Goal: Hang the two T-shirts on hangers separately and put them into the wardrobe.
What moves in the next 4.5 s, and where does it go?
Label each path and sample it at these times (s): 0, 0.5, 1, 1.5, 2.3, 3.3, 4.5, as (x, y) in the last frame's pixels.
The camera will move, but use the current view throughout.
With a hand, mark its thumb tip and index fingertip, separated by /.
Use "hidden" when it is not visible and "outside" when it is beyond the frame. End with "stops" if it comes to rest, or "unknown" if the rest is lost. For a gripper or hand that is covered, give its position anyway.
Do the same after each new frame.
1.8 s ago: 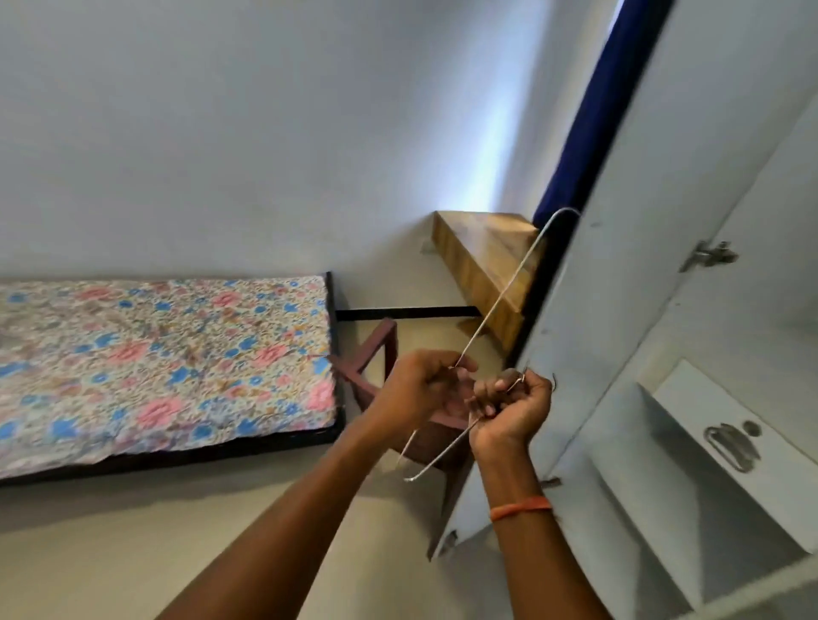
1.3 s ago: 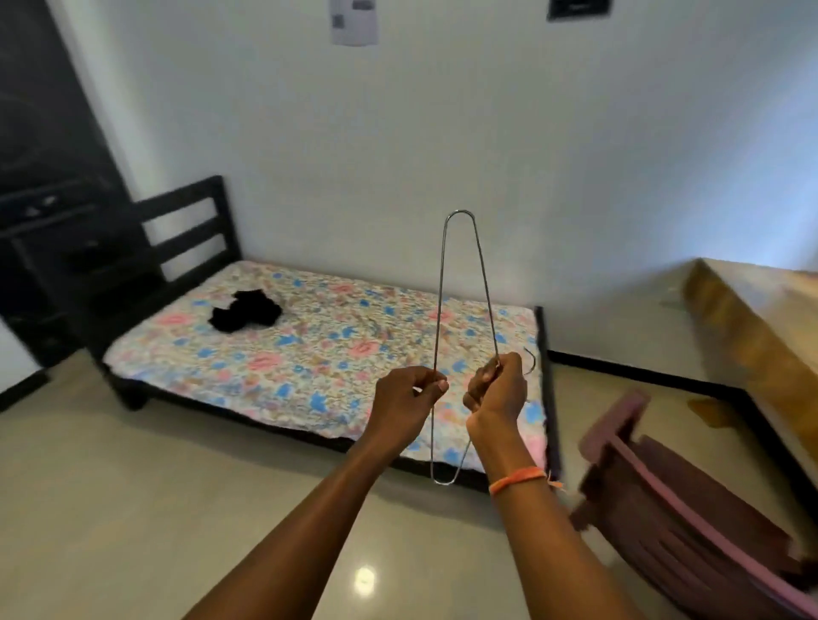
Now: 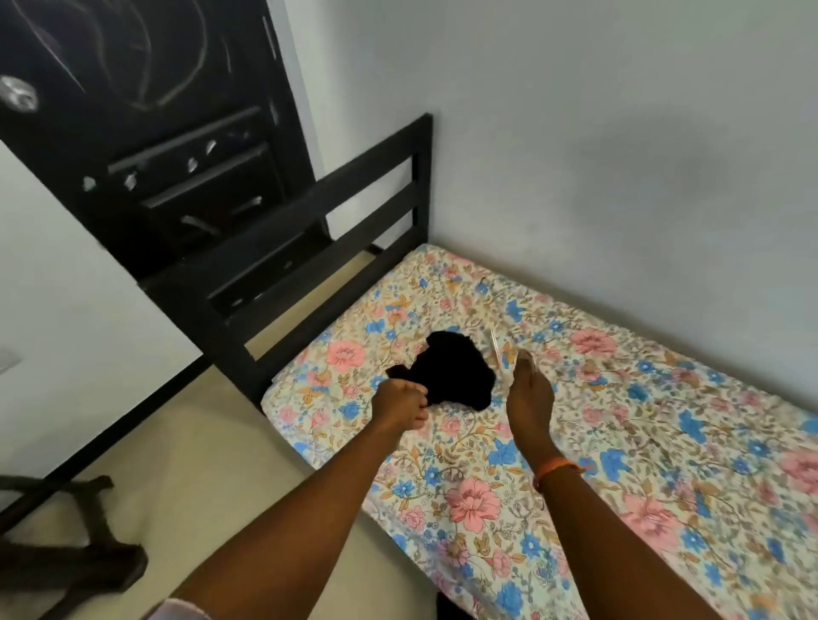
metal wire hanger: (501, 364) (490, 347) (519, 345) (524, 296) (620, 264) (812, 199) (750, 137)
black San Francisco T-shirt: (450, 371) (449, 365) (477, 365) (492, 333) (506, 362) (558, 327) (566, 332)
left hand: (417, 396)/(424, 398) (432, 355)/(425, 345) (497, 368)/(488, 358) (516, 327)/(511, 317) (568, 212)/(561, 213) (641, 142)/(626, 145) (663, 27)/(664, 46)
right hand: (524, 354)/(507, 385) (486, 346)/(489, 361) (517, 348)/(512, 366) (512, 308)/(522, 311) (607, 251)/(623, 264) outside outside/(759, 285)

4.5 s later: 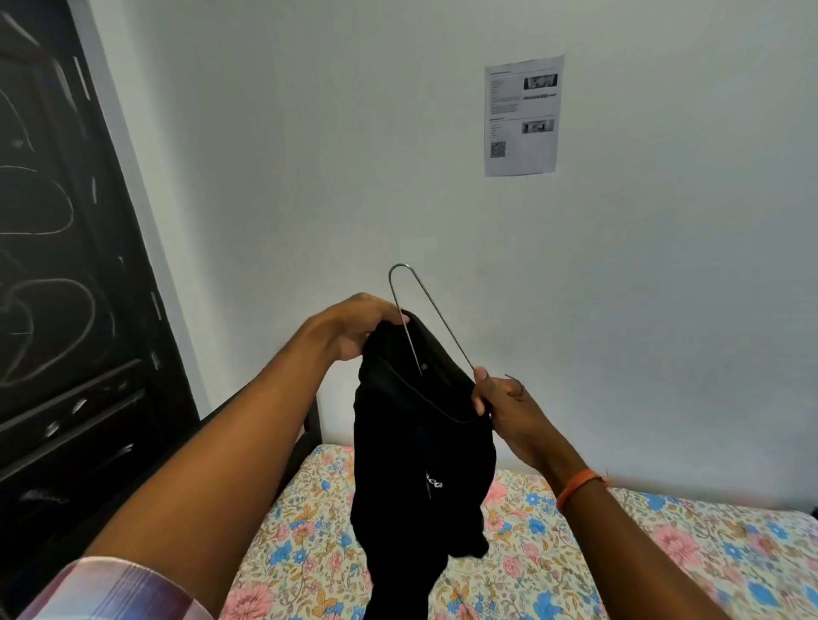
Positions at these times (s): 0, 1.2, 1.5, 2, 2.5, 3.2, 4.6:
metal wire hanger: (447, 358) (497, 419) (498, 429) (496, 398) (524, 385) (583, 373) hidden
black San Francisco T-shirt: (419, 467) (457, 492) (478, 518) (518, 519) (532, 516) (599, 496) hidden
left hand: (405, 324)/(410, 327) (409, 340)/(410, 339) (453, 366)/(456, 367) (464, 405)/(450, 396) (439, 397)/(449, 393) (551, 375)/(548, 361) unknown
right hand: (480, 364)/(482, 413) (505, 420)/(525, 454) (463, 416)/(481, 433) (477, 386)/(495, 410) (518, 362)/(527, 375) (575, 350)/(596, 380) unknown

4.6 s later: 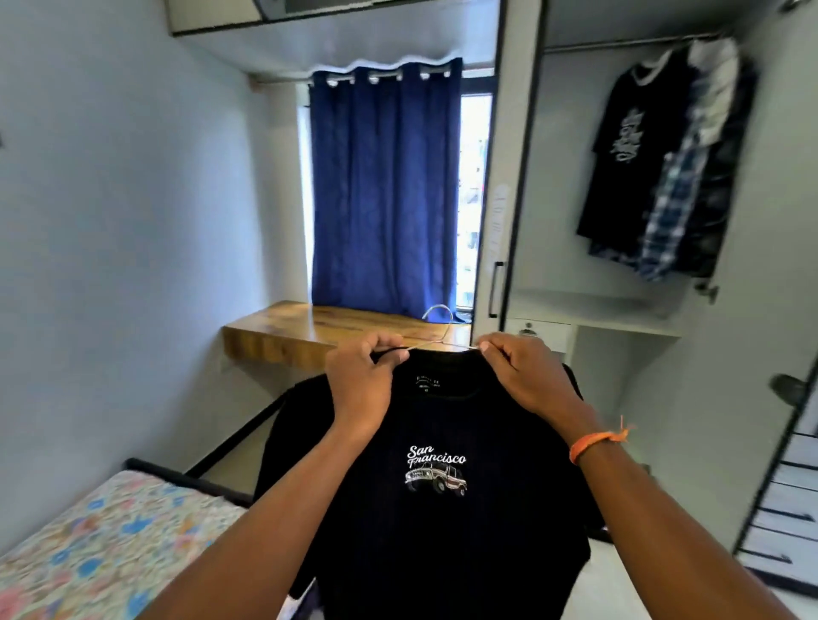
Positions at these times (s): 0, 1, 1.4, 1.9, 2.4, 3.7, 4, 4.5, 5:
metal wire hanger: (441, 344) (637, 242) (622, 202) (589, 155) (581, 108) (593, 87) hidden hidden hidden
black San Francisco T-shirt: (441, 499) (617, 297) (619, 257) (596, 211) (593, 167) (585, 152) (588, 167) (579, 176) (579, 176)
left hand: (409, 353)/(403, 344) (614, 243)/(614, 241) (601, 203)/(602, 205) (572, 159)/(573, 162) (579, 123)/(570, 113) (597, 108)/(594, 101) (589, 142)/(586, 138) (548, 222)/(545, 218) (542, 263)/(545, 254)
right hand: (484, 344)/(478, 358) (681, 251)/(699, 261) (664, 214)/(674, 222) (623, 158)/(632, 162) (606, 106)/(618, 104) (613, 92)/(620, 78) (598, 139)/(612, 122) (554, 224)/(559, 220) (530, 268)/(531, 269)

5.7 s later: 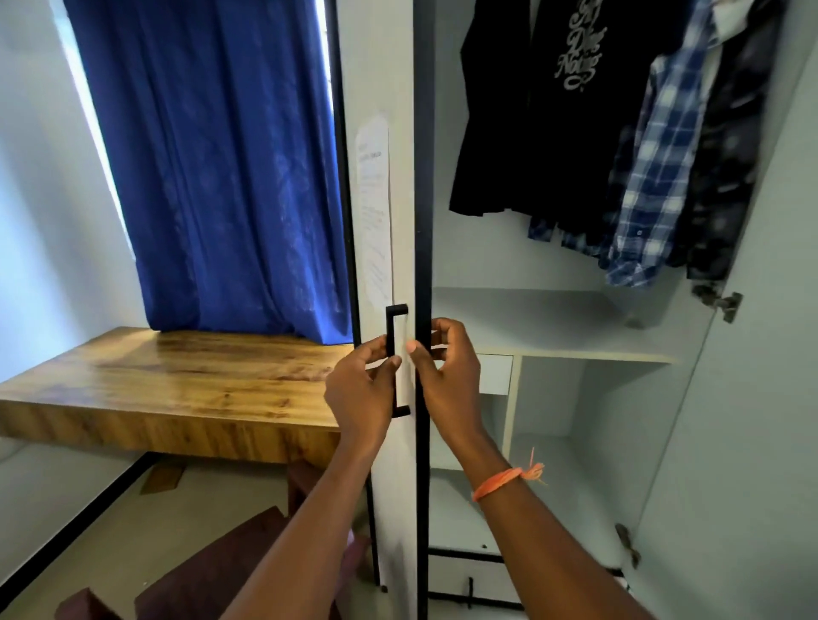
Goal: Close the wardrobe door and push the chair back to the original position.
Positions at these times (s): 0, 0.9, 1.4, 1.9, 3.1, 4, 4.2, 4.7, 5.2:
wardrobe door with paper notice: (387, 268) (455, 250) (465, 283) stops
wardrobe door with keyhole: (754, 409) (754, 409) (754, 409) (754, 409) (686, 287) (652, 281) (652, 282) (634, 288) (529, 527)
left hand: (395, 352)/(386, 335) (533, 298)/(533, 299) (538, 322)/(524, 303) (709, 425)/(706, 397) (626, 356)/(619, 348) (517, 302)/(527, 302) (517, 306)/(528, 305) (518, 298)/(526, 299) (518, 299)/(521, 294)
right hand: (410, 339)/(426, 324) (542, 278)/(540, 271) (558, 305)/(561, 294) outside (648, 345)/(643, 340) (563, 305)/(557, 307) (565, 304)/(560, 310) (554, 295)/(551, 300) (551, 292)/(547, 299)

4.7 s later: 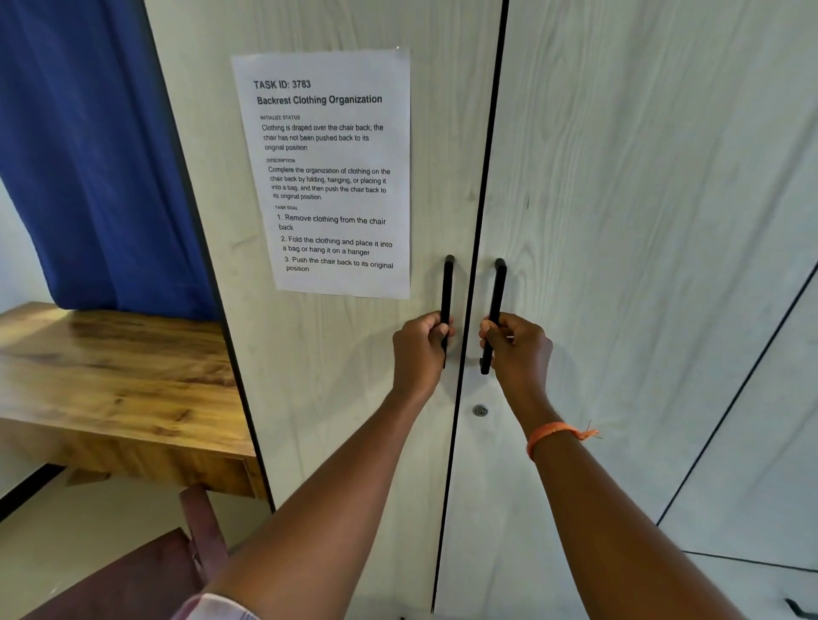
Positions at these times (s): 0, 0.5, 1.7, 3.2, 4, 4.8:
wardrobe door with keyhole: (620, 300) (472, 583) stops
maroon plastic chair: (147, 575) (147, 575) outside outside outside outside
left hand: (437, 323)/(450, 324) (438, 324)/(446, 316) outside outside outside outside
right hand: (489, 323)/(482, 331) (486, 317)/(480, 327) outside outside outside outside

